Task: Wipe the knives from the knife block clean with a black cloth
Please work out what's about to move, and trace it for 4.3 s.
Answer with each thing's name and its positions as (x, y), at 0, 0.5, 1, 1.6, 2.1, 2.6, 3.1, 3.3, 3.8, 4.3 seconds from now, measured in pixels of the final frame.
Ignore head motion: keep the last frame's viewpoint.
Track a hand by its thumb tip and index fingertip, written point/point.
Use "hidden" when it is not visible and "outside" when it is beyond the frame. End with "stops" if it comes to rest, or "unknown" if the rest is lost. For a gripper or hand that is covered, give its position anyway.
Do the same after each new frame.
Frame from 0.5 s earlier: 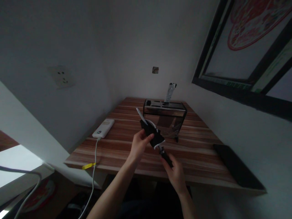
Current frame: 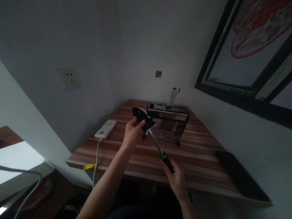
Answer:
black cloth with white trim: (144, 120) (139, 114) (143, 119) (161, 141) (164, 148) (163, 148) (155, 137) (149, 129) (141, 117) (139, 114)
left hand: (145, 121)/(145, 118) (141, 114)/(141, 112) (145, 121)/(145, 118) (164, 142)/(162, 138) (166, 151)/(163, 146) (165, 150)/(162, 148) (157, 138)/(155, 135) (151, 131)/(150, 128) (142, 117)/(142, 115) (140, 114)/(140, 112)

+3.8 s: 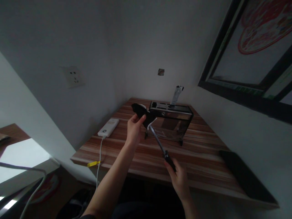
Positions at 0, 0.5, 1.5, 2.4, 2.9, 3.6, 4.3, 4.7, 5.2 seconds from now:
black cloth with white trim: (144, 116) (142, 113) (160, 137) (164, 147) (159, 143) (141, 114) (139, 110) (150, 121) (161, 135)
left hand: (145, 116)/(145, 114) (143, 113)/(143, 111) (162, 138)/(160, 134) (167, 151)/(164, 145) (161, 144)/(158, 143) (142, 115)/(142, 113) (140, 111)/(140, 110) (152, 122)/(151, 120) (163, 137)/(162, 133)

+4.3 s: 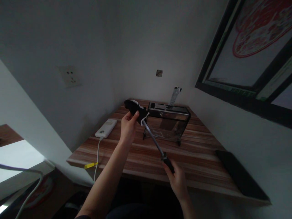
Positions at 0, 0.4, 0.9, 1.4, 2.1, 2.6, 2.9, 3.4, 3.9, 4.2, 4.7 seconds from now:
black cloth with white trim: (137, 111) (148, 122) (159, 135) (164, 148) (160, 144) (143, 125) (137, 118) (135, 114) (149, 123) (157, 133) (166, 148)
black-handled honing steel: (155, 142) (159, 143) (161, 140) (160, 140) (158, 140) (154, 143) (152, 142) (153, 141) (157, 141) (159, 140) (162, 140)
left hand: (139, 112)/(139, 110) (150, 123)/(149, 121) (161, 138)/(160, 134) (168, 153)/(164, 146) (163, 147)/(159, 143) (146, 127)/(144, 123) (139, 119)/(137, 115) (138, 116)/(136, 112) (151, 126)/(149, 121) (159, 137)/(157, 133) (167, 151)/(165, 144)

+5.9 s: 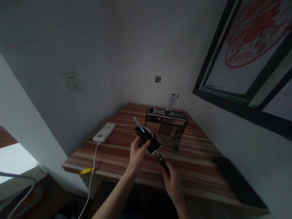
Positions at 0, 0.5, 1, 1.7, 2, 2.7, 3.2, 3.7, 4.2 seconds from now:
black cloth with white trim: (148, 139) (137, 124) (132, 117) (148, 130) (154, 136) (162, 151) (158, 149) (142, 128) (132, 116)
black-handled honing steel: (152, 147) (152, 148) (152, 148) (157, 147) (158, 145) (158, 144) (154, 144) (152, 147) (151, 147)
left hand: (150, 141)/(148, 140) (139, 125)/(138, 122) (134, 118)/(134, 115) (149, 131)/(148, 127) (156, 138)/(154, 134) (165, 155)/(162, 147) (160, 152)/(157, 145) (144, 129)/(142, 126) (134, 117)/(133, 113)

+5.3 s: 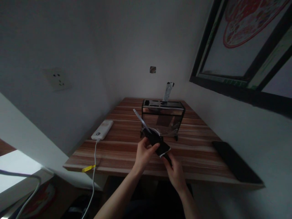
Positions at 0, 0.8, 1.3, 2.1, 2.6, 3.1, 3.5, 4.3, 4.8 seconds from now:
black cloth with white trim: (156, 142) (153, 140) (135, 122) (96, 106) (129, 128) (146, 145) (160, 158) stops
black-handled honing steel: (153, 138) (151, 138) (150, 140) (148, 143) (155, 138) (179, 119) (179, 109) (179, 55) (175, 65)
left hand: (159, 144)/(156, 139) (155, 141)/(152, 136) (137, 124)/(135, 120) (101, 106)/(100, 103) (129, 132)/(129, 126) unknown
right hand: (163, 158)/(161, 151) (162, 157)/(159, 152) (160, 159)/(158, 154) (160, 160)/(158, 157) (163, 158)/(162, 153) (188, 139)/(187, 135) (202, 121)/(200, 117) (202, 34)/(207, 33) (180, 35)/(191, 34)

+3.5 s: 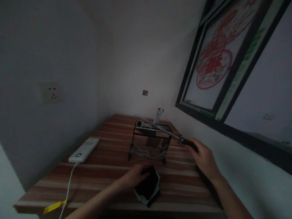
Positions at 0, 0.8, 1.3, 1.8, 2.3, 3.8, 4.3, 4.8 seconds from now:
black-handled honing steel: (167, 133) (168, 92) (165, 97) (166, 103) (164, 104) (158, 106) (155, 121) (153, 129)
left hand: (148, 175)/(154, 167) (132, 148)/(134, 150) (129, 145)/(130, 149) stops
right hand: (186, 145)/(184, 141) (183, 85)/(186, 83) (169, 80)/(176, 80) (171, 86)/(178, 85) (171, 83)/(179, 83) (161, 89)/(163, 90) (157, 107)/(159, 108) (155, 117)/(156, 118)

